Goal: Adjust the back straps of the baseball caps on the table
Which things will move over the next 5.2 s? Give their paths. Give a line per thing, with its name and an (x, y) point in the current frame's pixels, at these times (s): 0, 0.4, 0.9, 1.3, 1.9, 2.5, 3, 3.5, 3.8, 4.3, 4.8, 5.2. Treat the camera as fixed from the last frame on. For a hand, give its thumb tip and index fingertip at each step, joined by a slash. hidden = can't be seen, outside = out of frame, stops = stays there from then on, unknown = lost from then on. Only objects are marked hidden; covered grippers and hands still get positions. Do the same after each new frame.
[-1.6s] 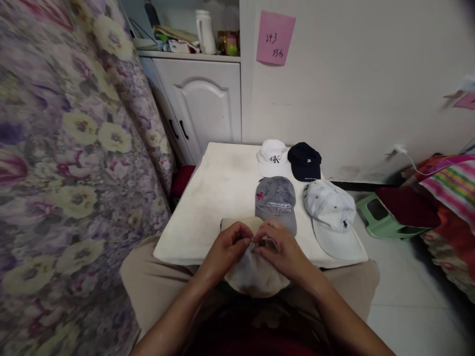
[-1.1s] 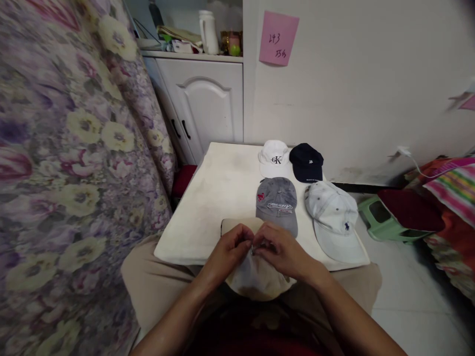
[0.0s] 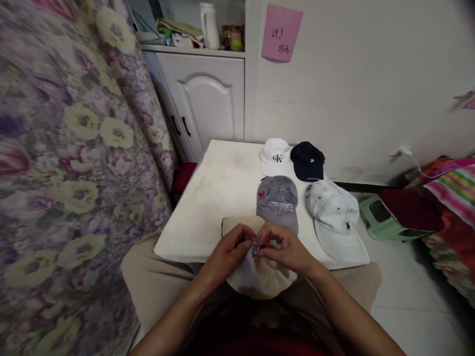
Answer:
left hand: (253, 241)/(254, 241) (253, 240)/(254, 239) (254, 240)/(254, 237) (255, 239)/(255, 237) (253, 238)/(252, 235) (250, 237)/(252, 237) (254, 262)/(261, 247) (259, 260)/(261, 250) (260, 258)/(261, 250) (261, 255)/(260, 249) (260, 252)/(259, 248) (260, 250)/(260, 245)
right hand: (257, 253)/(261, 249) (258, 247)/(257, 248) (263, 247)/(258, 248) (263, 246)/(260, 246) (260, 247)/(257, 247) (255, 251)/(254, 239) (265, 250)/(268, 245) (263, 246)/(267, 250) (263, 244)/(267, 248) (266, 243)/(269, 247) (267, 242)/(268, 245) (269, 240)/(271, 243)

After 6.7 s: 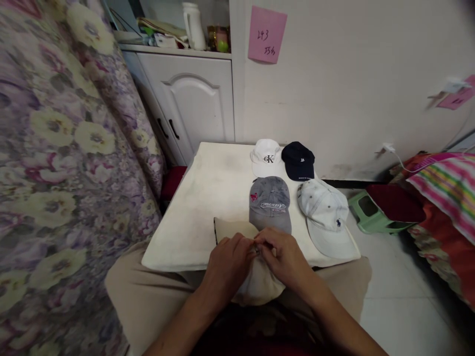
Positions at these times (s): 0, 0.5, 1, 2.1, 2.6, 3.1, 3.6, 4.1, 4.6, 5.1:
left hand: (251, 250)/(251, 246) (255, 252)/(252, 249) (254, 254)/(252, 248) (250, 254)/(245, 248) (252, 251)/(246, 247) (247, 248)/(244, 244) stops
right hand: (262, 246)/(255, 249) (255, 248)/(259, 244) (256, 249)/(258, 244) (254, 249)/(258, 248) (252, 245)/(255, 244) (254, 246)/(252, 242) (250, 247)/(249, 240) (248, 248)/(248, 240) (251, 246)/(252, 238) (251, 246)/(250, 237)

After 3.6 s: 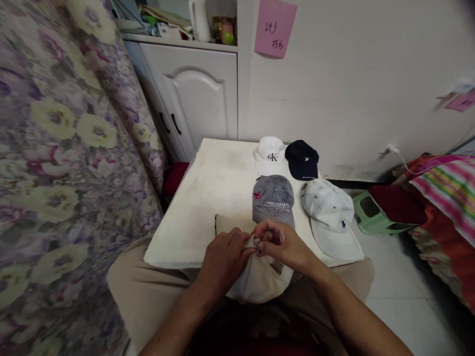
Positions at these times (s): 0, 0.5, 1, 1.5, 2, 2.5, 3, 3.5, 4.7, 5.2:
beige baseball cap: (256, 270) (256, 271) (258, 271) (258, 268) (259, 268) (259, 270) (248, 273) (244, 274) (258, 269) (261, 258)
left hand: (254, 247)/(248, 241) (251, 246)/(246, 241) (254, 247)/(250, 242) (254, 246)/(250, 241) (255, 246)/(250, 240) (252, 251)/(250, 246) (245, 251)/(239, 261) (249, 254)/(244, 265) (261, 253)/(253, 260) (255, 247)/(250, 257)
right hand: (258, 247)/(256, 240) (255, 247)/(255, 240) (258, 246)/(258, 238) (257, 246)/(257, 237) (257, 245)/(258, 238) (261, 249)/(259, 243) (252, 258)/(262, 253) (251, 260)/(254, 257) (260, 248)/(267, 251) (279, 234)/(273, 237)

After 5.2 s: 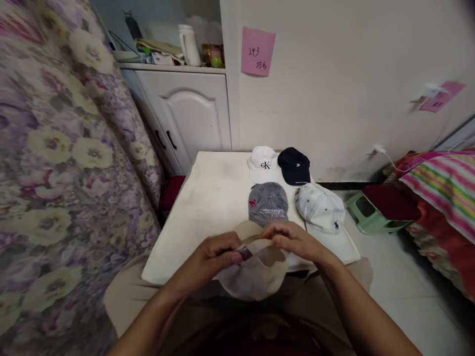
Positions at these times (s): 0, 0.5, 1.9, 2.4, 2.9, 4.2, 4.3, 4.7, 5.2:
beige baseball cap: (252, 267) (250, 279) (233, 243) (235, 250) (232, 260) (217, 199) (217, 183) (224, 179) (225, 181)
left hand: (245, 255)/(242, 266) (222, 243)/(230, 243) (211, 202)/(219, 191) (211, 200)/(221, 192) unknown
right hand: (269, 242)/(265, 244) (283, 236)/(279, 234) (268, 232)/(258, 232) (266, 248)/(257, 247) (262, 255)/(252, 250) (241, 258)/(239, 260) (240, 260)/(239, 260) stops

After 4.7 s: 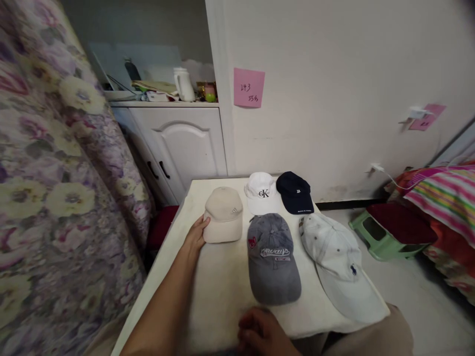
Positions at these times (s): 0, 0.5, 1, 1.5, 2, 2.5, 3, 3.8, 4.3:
left hand: (214, 218)/(213, 212) (211, 219)/(208, 215) (231, 237)/(212, 223) (231, 269)/(220, 252) (242, 322)/(243, 298) (245, 330)/(250, 306) (260, 308)/(247, 268) (265, 281)/(235, 234) (263, 281)/(234, 235)
right hand: (241, 339)/(242, 331) (241, 337)/(242, 331) (241, 336)/(243, 332) (253, 340)/(255, 334) (269, 343)/(267, 334) (271, 342)/(268, 333) (295, 322)/(300, 262) (340, 271)/(375, 221) (340, 272)/(377, 222)

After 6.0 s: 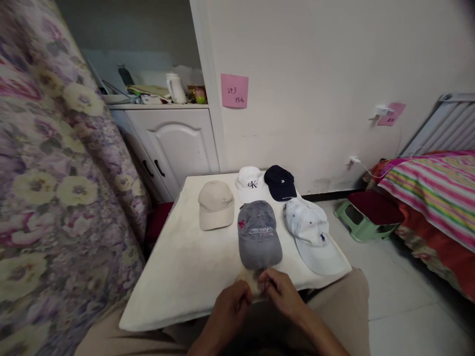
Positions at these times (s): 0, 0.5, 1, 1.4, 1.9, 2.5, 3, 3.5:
beige baseball cap: (216, 205) (216, 205) (216, 204) (215, 218) (236, 313) (244, 350) (246, 351) (239, 348)
left hand: (243, 305)/(249, 308) (237, 275)/(236, 270) (207, 216)/(210, 215) (204, 252)/(201, 240) (212, 298)/(212, 291) (247, 298)/(252, 291) (246, 305)/(249, 297) (238, 295)/(242, 299)
right hand: (267, 286)/(262, 288) (268, 279)/(266, 280) (265, 280)/(267, 286) (263, 262)/(258, 255) (278, 257)/(272, 256) (276, 286)/(271, 283) (255, 299)/(245, 288) (249, 295)/(243, 284)

